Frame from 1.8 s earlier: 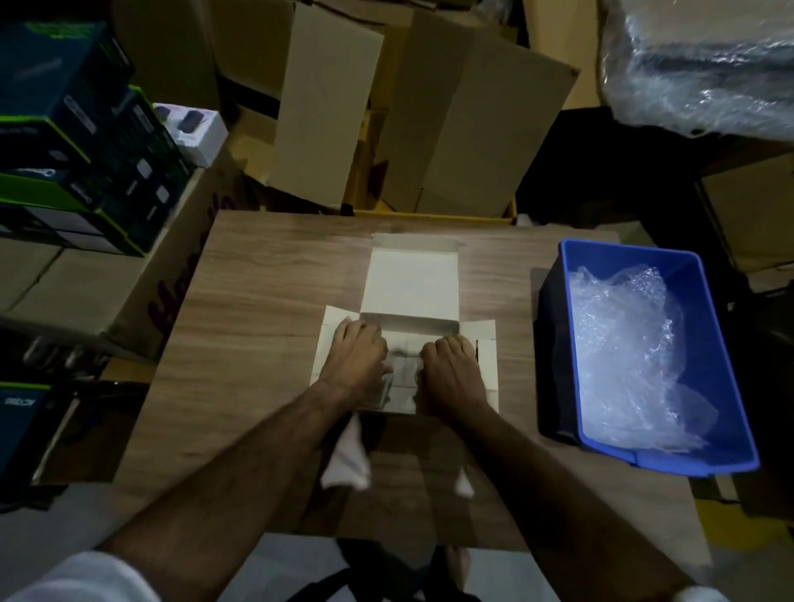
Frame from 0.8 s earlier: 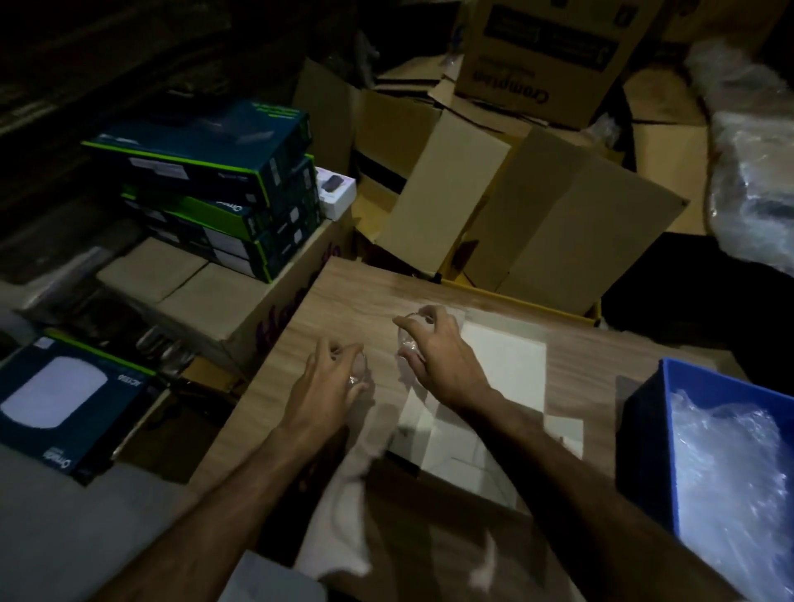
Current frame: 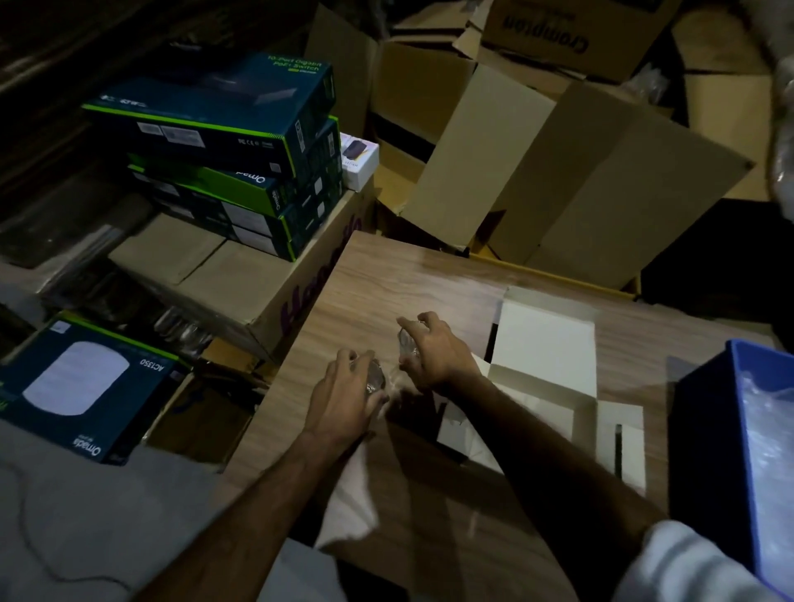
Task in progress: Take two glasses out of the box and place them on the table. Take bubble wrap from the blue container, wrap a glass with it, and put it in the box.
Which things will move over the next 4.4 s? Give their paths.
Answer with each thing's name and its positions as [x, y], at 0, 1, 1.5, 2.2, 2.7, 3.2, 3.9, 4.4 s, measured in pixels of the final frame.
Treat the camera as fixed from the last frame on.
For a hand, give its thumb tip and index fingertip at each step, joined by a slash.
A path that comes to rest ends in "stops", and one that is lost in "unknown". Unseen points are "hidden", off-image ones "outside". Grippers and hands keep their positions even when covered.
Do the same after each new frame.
bubble wrap sheet: [772, 459] [772, 459] [772, 459] outside [776, 442] [636, 425] [577, 463] [600, 457]
left hand: [386, 390]/[372, 348] [788, 477]/[791, 409] [789, 494]/outside outside [743, 417]/[792, 366] [580, 387]/[603, 389] [510, 375]/[504, 369] [558, 426]/[538, 415]
right hand: [402, 356]/[402, 315] outside outside outside outside [738, 452]/[709, 435] [667, 450]/[740, 403] [667, 466]/[672, 433]

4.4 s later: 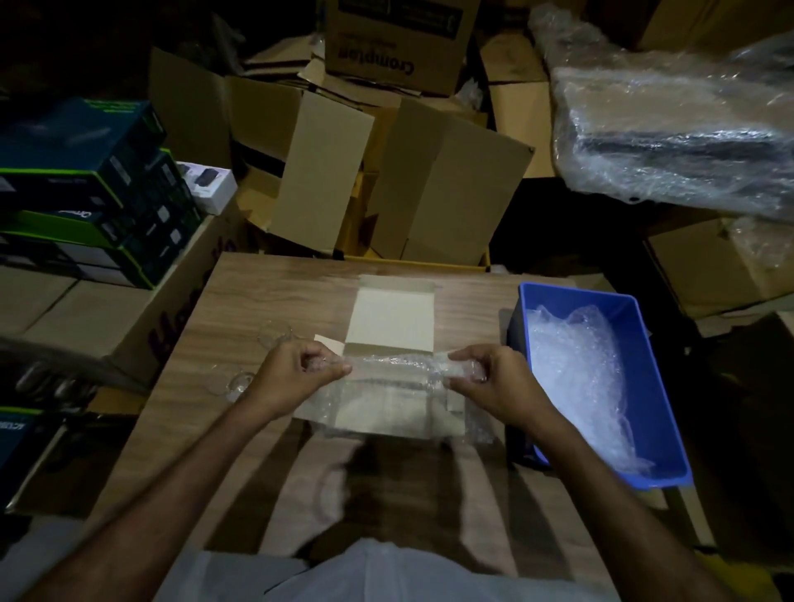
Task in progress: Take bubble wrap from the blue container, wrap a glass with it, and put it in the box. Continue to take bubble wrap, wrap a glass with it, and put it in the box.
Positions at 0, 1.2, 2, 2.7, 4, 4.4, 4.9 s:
bubble wrap sheet: [395, 387] [399, 381] [386, 383] [379, 398] stops
left hand: [352, 370]/[345, 366] [370, 392]/[355, 322] [368, 377]/[361, 351] [376, 414]/[362, 385] [474, 386]/[468, 347] [558, 398]/[544, 363] [550, 390]/[555, 351]
right hand: [444, 382]/[450, 357] [423, 384]/[467, 313] [411, 371]/[412, 370] [413, 388]/[404, 365] [504, 390]/[514, 355] [575, 454]/[582, 399] [596, 421]/[592, 419]

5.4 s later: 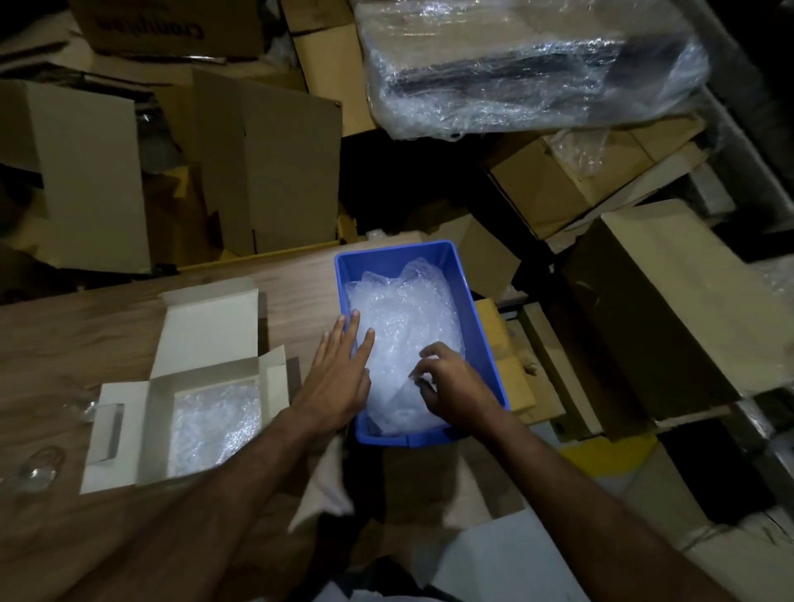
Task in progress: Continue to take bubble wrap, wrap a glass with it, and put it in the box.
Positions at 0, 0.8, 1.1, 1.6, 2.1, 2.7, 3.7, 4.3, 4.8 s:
bubble wrap sheet: [403, 341] [344, 344] [237, 336] [172, 419] [167, 444] [159, 425] [206, 416] [212, 419] [226, 429]
left hand: [369, 367]/[370, 319] [270, 352]/[306, 299] [162, 349]/[169, 324] [76, 369]/[120, 364] [62, 442]/[73, 396] [29, 406]/[82, 407] [171, 443]/[149, 368] [189, 436]/[185, 399] [218, 429]/[203, 390]
right hand: [420, 383]/[414, 375] [414, 372]/[365, 325] [251, 351]/[262, 269] [170, 341]/[235, 310] [185, 411]/[191, 349] [189, 370]/[195, 376] [220, 438]/[234, 374] [234, 428]/[230, 410] [234, 427]/[232, 387]

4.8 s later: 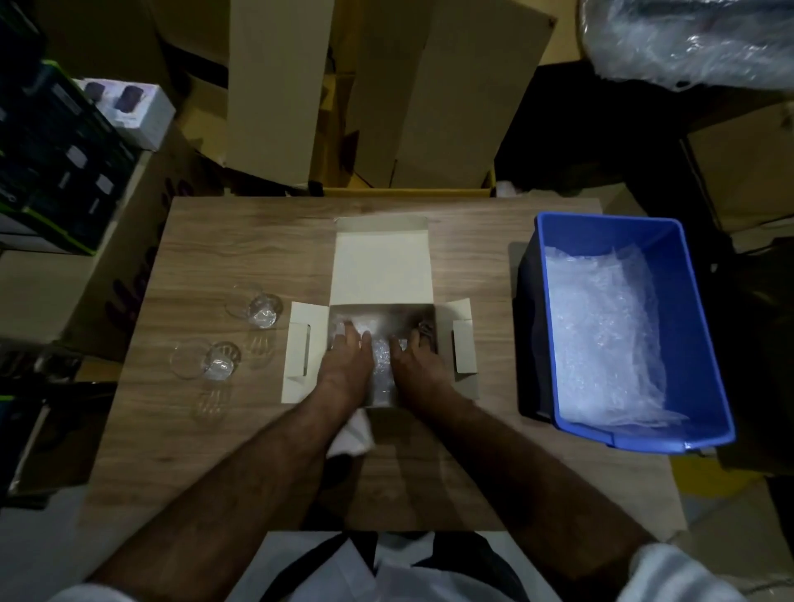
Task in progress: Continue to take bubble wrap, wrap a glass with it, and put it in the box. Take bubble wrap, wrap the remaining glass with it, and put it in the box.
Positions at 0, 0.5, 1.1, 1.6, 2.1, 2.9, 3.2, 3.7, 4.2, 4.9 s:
bubble wrap sheet: [604, 335] [604, 335] [604, 335] [604, 335] [610, 327] [651, 348] [654, 360] [537, 304] [424, 356] [401, 353]
left hand: [384, 367]/[370, 325] [379, 394]/[371, 341] [595, 364]/[581, 310] [564, 348]/[578, 297] [562, 348]/[579, 296] [621, 335]/[625, 290] [620, 338]/[637, 298] [471, 214]/[480, 243] [377, 349]/[363, 276] [327, 312]/[347, 303]
right hand: [401, 369]/[399, 329] [407, 378]/[404, 326] [608, 394]/[627, 344] [618, 379]/[600, 365] [619, 366]/[621, 362] [638, 389]/[662, 332] [668, 343]/[694, 291] [676, 206]/[653, 208] [469, 336]/[486, 262] [459, 323]/[455, 300]

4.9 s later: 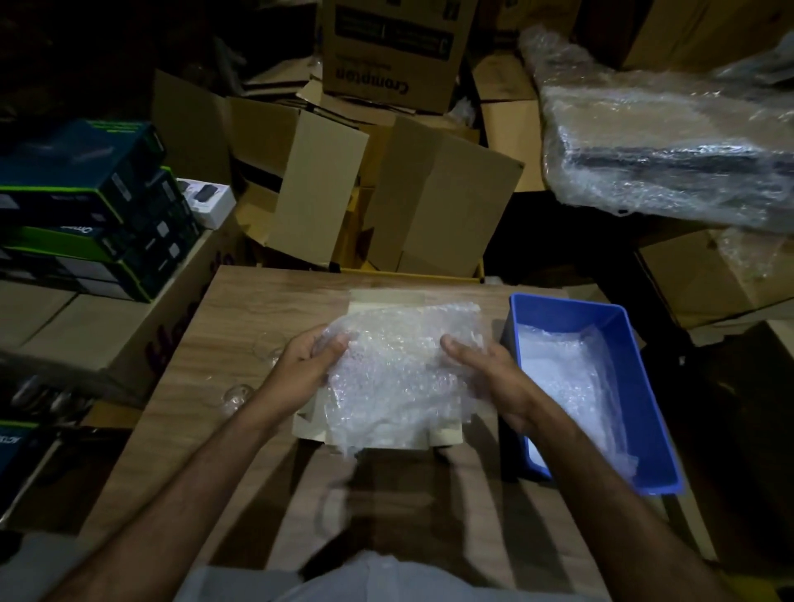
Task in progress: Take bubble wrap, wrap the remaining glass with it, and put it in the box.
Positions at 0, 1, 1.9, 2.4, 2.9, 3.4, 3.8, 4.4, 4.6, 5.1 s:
clear drinking glass: [273, 353] [273, 353] [273, 353] [273, 353] [273, 353] [273, 353] [273, 353] [275, 353] [275, 346] [296, 337]
bubble wrap sheet: [397, 376] [398, 382] [390, 405] [381, 379] [377, 388] [348, 389] [317, 379] [300, 345] [303, 335] [313, 326]
left hand: [345, 339]/[360, 336] [351, 369]/[366, 357] [379, 392]/[388, 385] [349, 393]/[327, 352] [354, 398]/[345, 397] [317, 400]/[328, 395] [294, 385]/[293, 366] [280, 367]/[265, 339] [282, 362]/[271, 331] [311, 347]/[306, 303]
right hand: [440, 351]/[440, 342] [425, 379]/[425, 354] [408, 351]/[406, 324] [401, 386]/[424, 364] [389, 398]/[391, 386] [374, 396]/[352, 391] [327, 384]/[323, 362] [316, 349]/[306, 330] [314, 341]/[309, 321] [329, 332]/[307, 306]

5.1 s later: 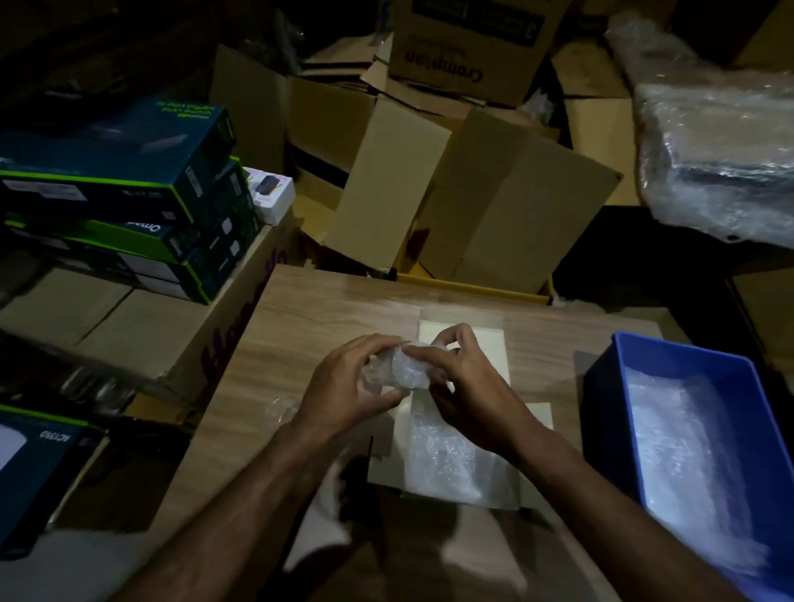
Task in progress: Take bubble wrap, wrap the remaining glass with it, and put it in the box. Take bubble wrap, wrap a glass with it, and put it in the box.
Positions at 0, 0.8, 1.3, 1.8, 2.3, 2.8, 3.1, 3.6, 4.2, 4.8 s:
clear drinking glass: [382, 371] [486, 420] [489, 467] [479, 461] [489, 458] [500, 455] stops
bubble wrap sheet: [411, 367] [488, 416] [489, 464] [479, 461] [489, 457] [499, 453] stops
bubble wrap sheet: [690, 459] [690, 459] [690, 459] [690, 459] [690, 459] [690, 459] [690, 459] [698, 465] [778, 516] [689, 403]
left hand: [408, 391]/[405, 339] [501, 453]/[487, 404] [433, 457]/[431, 408] [434, 466]/[429, 412] [553, 450]/[546, 397] [679, 501]/[654, 448] [656, 485]/[654, 439] [661, 481]/[674, 432] [722, 458]/[773, 432] [627, 347]/[640, 369]
right hand: [432, 378]/[410, 345] [509, 434]/[492, 420] [502, 445]/[492, 443] [484, 445]/[483, 421] [604, 448]/[615, 408] [692, 552]/[683, 485] [689, 532]/[667, 487] [725, 543]/[698, 510] outside [765, 369]/[725, 346]

